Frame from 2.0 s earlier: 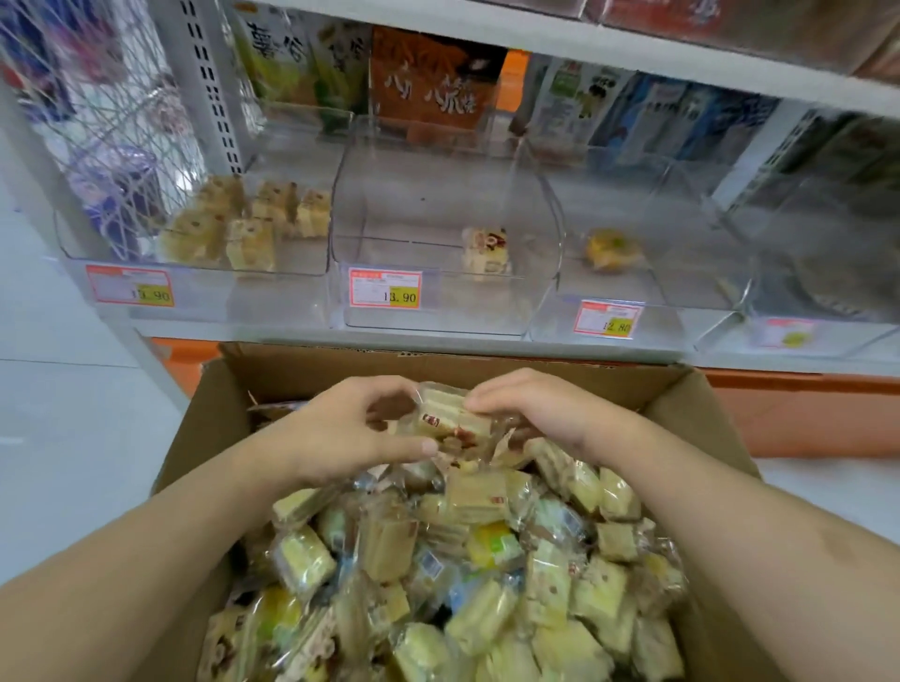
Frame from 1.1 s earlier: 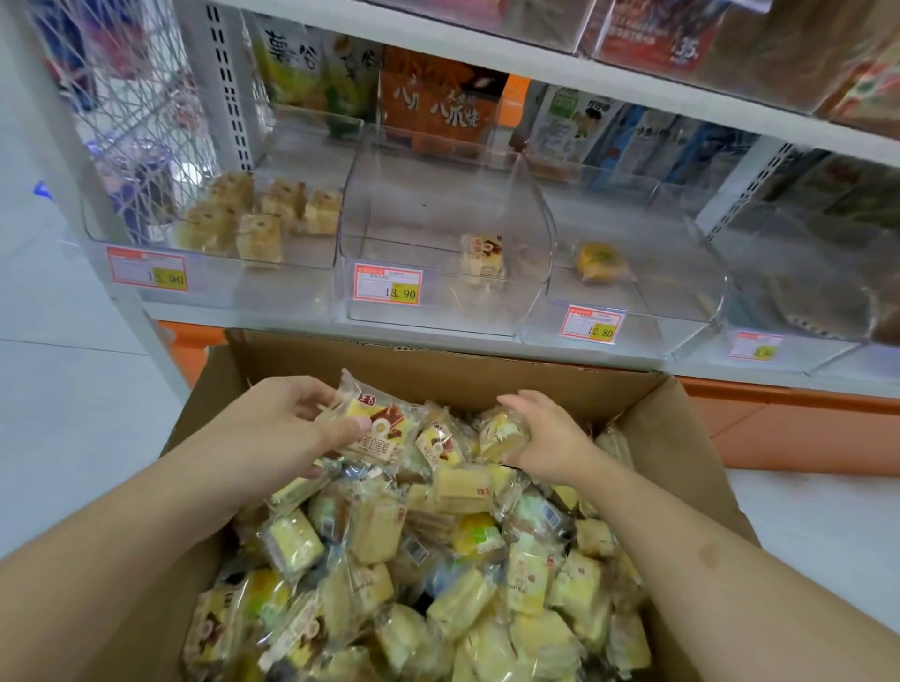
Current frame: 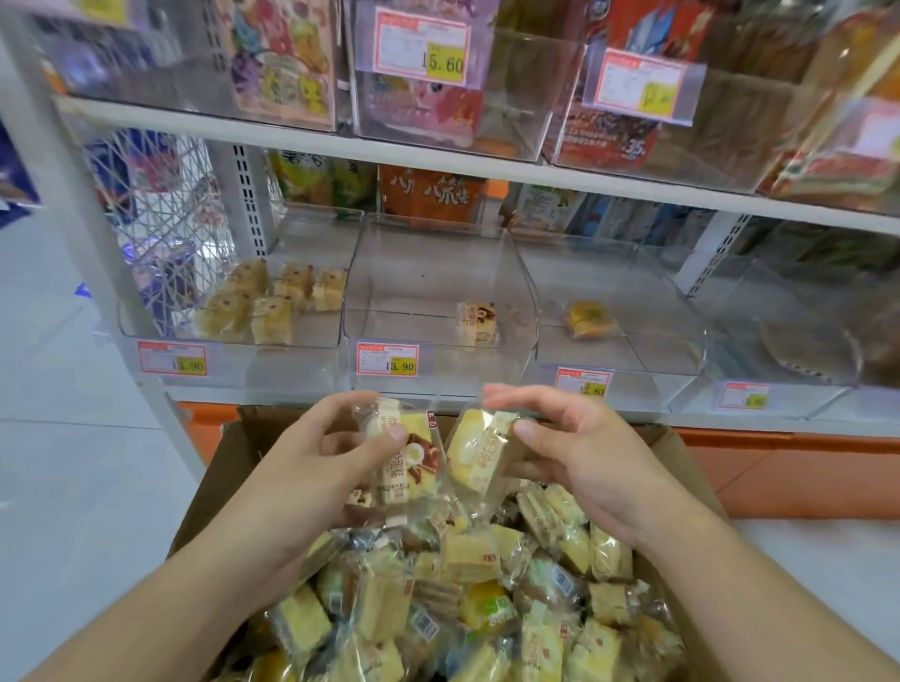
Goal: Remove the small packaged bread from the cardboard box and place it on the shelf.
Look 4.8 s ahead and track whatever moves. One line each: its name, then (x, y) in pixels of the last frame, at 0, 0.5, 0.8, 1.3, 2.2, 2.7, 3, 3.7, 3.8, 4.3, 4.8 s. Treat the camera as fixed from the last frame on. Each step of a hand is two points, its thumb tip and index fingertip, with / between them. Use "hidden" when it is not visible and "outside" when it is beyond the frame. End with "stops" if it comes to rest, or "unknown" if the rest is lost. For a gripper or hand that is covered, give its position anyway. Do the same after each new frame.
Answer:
wrapped bread with brown label: (406, 454) (366, 464) (339, 440) (313, 392) (193, 344) (170, 346) (176, 345) (189, 337) (193, 329) (325, 277) (386, 292)
wrapped bread with yellow label: (480, 450) (443, 454) (447, 412) (395, 403) (265, 306) (316, 305) (320, 310) (314, 321) stops
left hand: (404, 431)/(395, 397) (365, 429)/(357, 414) (345, 417)/(325, 400) (370, 410)/(305, 373) (184, 326)/(174, 305) (157, 316)/(136, 296) (166, 321)/(142, 300) (183, 336)/(157, 300) (190, 344)/(162, 298) (287, 292)/(274, 250) (352, 341)/(346, 272)
right hand: (521, 432)/(490, 405) (486, 438)/(455, 420) (494, 397)/(465, 374) (414, 438)/(433, 408) (250, 355)/(255, 261) (309, 332)/(301, 287) (307, 336)/(304, 294) (291, 314)/(288, 282) (274, 280)/(254, 257) (345, 315)/(330, 243) (387, 309)/(388, 282)

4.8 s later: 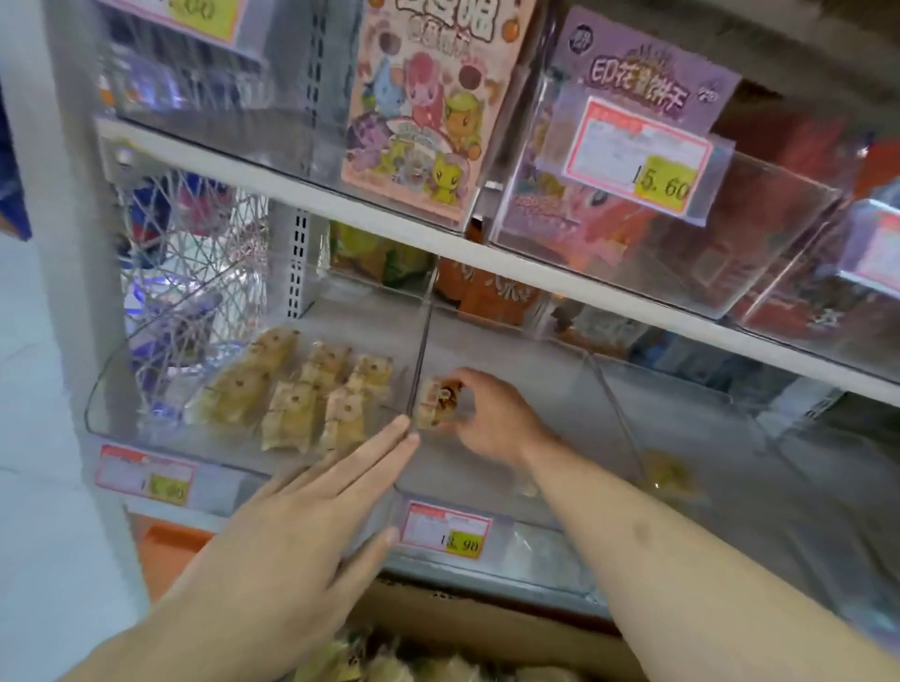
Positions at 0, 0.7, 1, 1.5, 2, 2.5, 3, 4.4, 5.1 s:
wrapped bread with brown label: hidden (531, 457) (485, 419) stops
left hand: (421, 523)/(436, 419) (410, 539)/(429, 429) (409, 537)/(422, 430) (403, 560)/(416, 440) outside outside outside outside/(372, 642) outside/(275, 587)
right hand: (438, 426)/(442, 390) (535, 470)/(504, 416) (479, 428)/(477, 407) (492, 425)/(495, 390) outside outside outside outside outside/(406, 593)

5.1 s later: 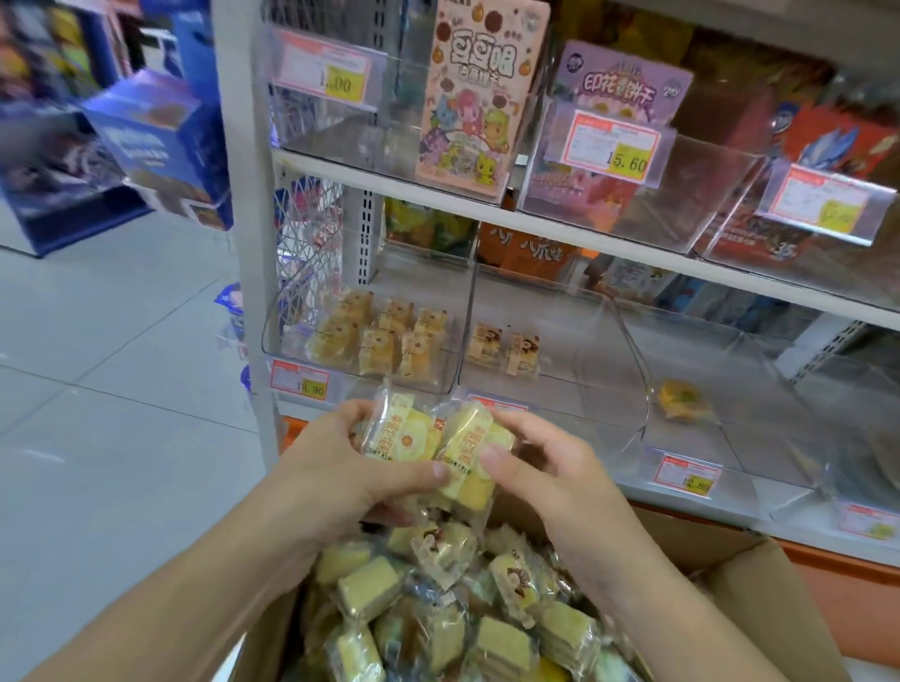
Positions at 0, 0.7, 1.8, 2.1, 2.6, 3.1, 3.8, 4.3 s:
wrapped bread with yellow label: (401, 436) (214, 351) (248, 367) (255, 365) (264, 363) (318, 340) (369, 361) (369, 363)
wrapped bread with yellow label: (471, 457) (323, 331) (330, 340) (330, 338) (324, 348) stops
left hand: (457, 489)/(400, 422) (256, 358)/(219, 342) (282, 367)/(244, 349) (290, 368)/(251, 348) (297, 365)/(258, 343) (321, 358)/(299, 324) (318, 408)/(305, 329) (316, 411)/(305, 332)
right hand: (471, 454)/(476, 415) (319, 332)/(330, 309) (316, 353)/(324, 329) (324, 340)/(329, 319) (383, 361)/(367, 332) (332, 345)/(325, 310) (363, 373)/(371, 356) (364, 373)/(364, 356)

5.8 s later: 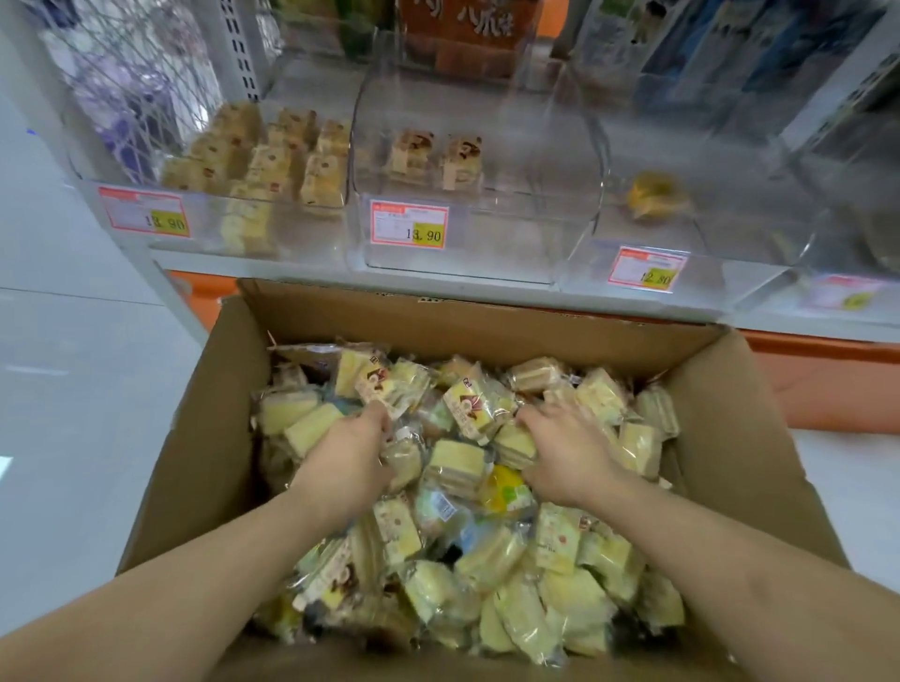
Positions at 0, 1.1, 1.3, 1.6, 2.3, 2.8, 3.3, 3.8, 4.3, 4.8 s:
wrapped bread with brown label: (398, 458) (464, 334) (457, 318) (411, 284) (395, 307) (381, 225) (327, 236) (383, 219) (490, 248) (514, 137)
wrapped bread with brown label: (516, 443) (547, 344) (534, 339) (542, 311) (494, 299) (479, 195) (405, 173) stops
left hand: (380, 469)/(385, 435) (464, 359)/(444, 279) (468, 339)/(465, 294) (427, 316)/(403, 256) (475, 337)/(438, 303) (443, 230)/(414, 219) (360, 206)/(330, 177) (372, 193)/(373, 185) (512, 295)/(509, 131) (536, 163)/(531, 115)
right hand: (528, 470)/(518, 425) (548, 352)/(506, 324) (551, 340)/(505, 320) (570, 330)/(538, 295) (494, 350)/(541, 190) (467, 253)/(474, 132) (386, 207)/(395, 153) (418, 188)/(404, 138) (510, 227)/(520, 186) (593, 176)/(595, 109)

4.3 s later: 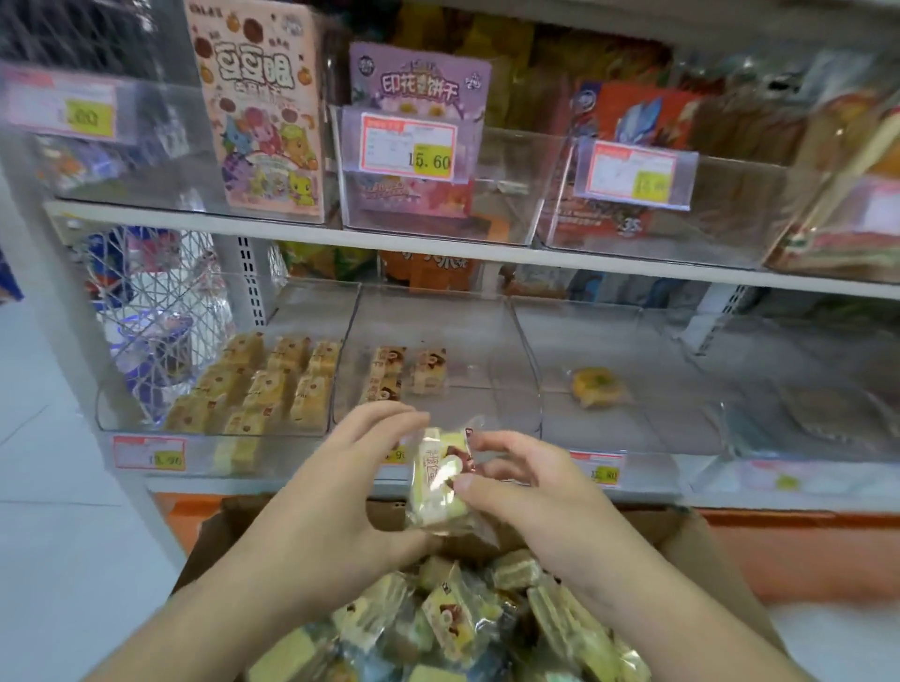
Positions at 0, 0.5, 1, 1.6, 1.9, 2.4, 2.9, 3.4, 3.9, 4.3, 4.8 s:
wrapped bread with brown label: (446, 478) (466, 358) (465, 365) (469, 373) stops
wrapped bread with brown label: (363, 610) (363, 610) (363, 610) (363, 610) (363, 610) (351, 600) (375, 595) (449, 599) (399, 550) (411, 545) (376, 531)
wrapped bread with yellow label: hidden hidden hidden (589, 595) (589, 595) (583, 599) (562, 588) (519, 577) (523, 520) (520, 504) (471, 522)
left hand: (459, 543)/(447, 406) (486, 383)/(479, 345) (487, 390)/(481, 355) (491, 387)/(484, 360) (468, 491)/(482, 434) (389, 645)/(354, 557) (393, 642)/(377, 552) outside/(479, 537) (447, 643)/(410, 497) (456, 628)/(425, 484) (420, 611)/(381, 468)
right hand: (456, 474)/(464, 433) (530, 398)/(524, 348) (535, 405)/(524, 354) (535, 409)/(528, 355) (567, 499)/(542, 434) (572, 632)/(584, 553) (566, 613)/(567, 572) (555, 556)/(520, 571) (532, 537)/(527, 509) (532, 518)/(532, 458) (472, 553)/(507, 527)

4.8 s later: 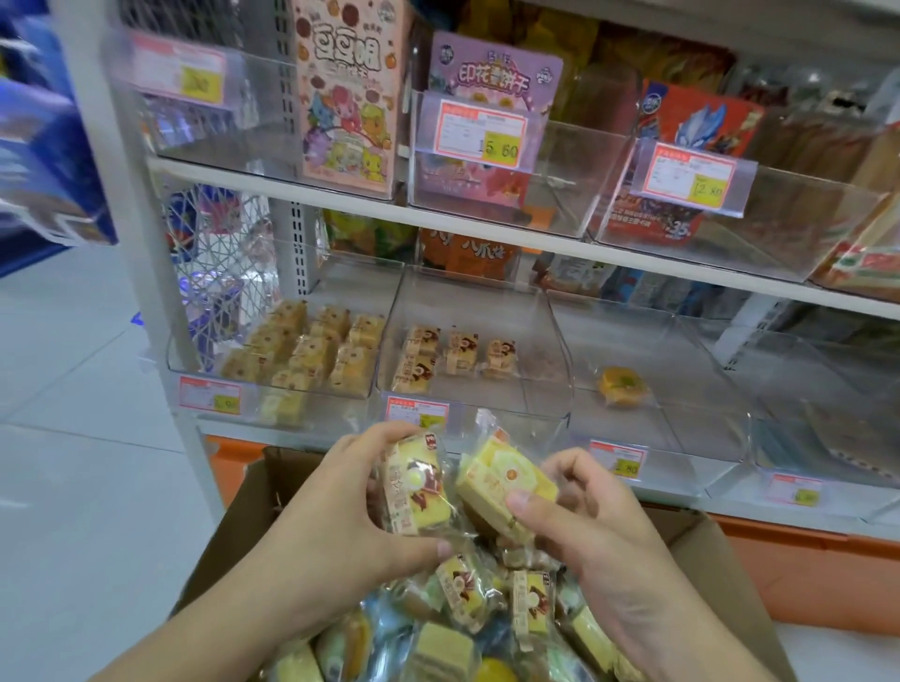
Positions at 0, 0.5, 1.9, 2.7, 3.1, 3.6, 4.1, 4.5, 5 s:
wrapped bread with brown label: (416, 485) (381, 484) (488, 371) hidden hidden hidden hidden hidden hidden
wrapped bread with yellow label: (505, 487) (459, 505) (574, 397) (325, 350) (342, 388) (345, 392) stops
left hand: (458, 553)/(432, 426) (408, 550)/(399, 428) (527, 352)/(518, 347) (321, 335)/(311, 309) (344, 369)/(334, 361) (344, 380)/(349, 371) (350, 381)/(371, 375) (354, 386)/(377, 373) (364, 368)/(373, 347)
right hand: (510, 509)/(538, 495) (448, 537)/(467, 469) (573, 401)/(591, 366) (341, 345)/(339, 290) (373, 339)/(362, 313) (377, 342)/(366, 317) (377, 344)/(363, 322) stops

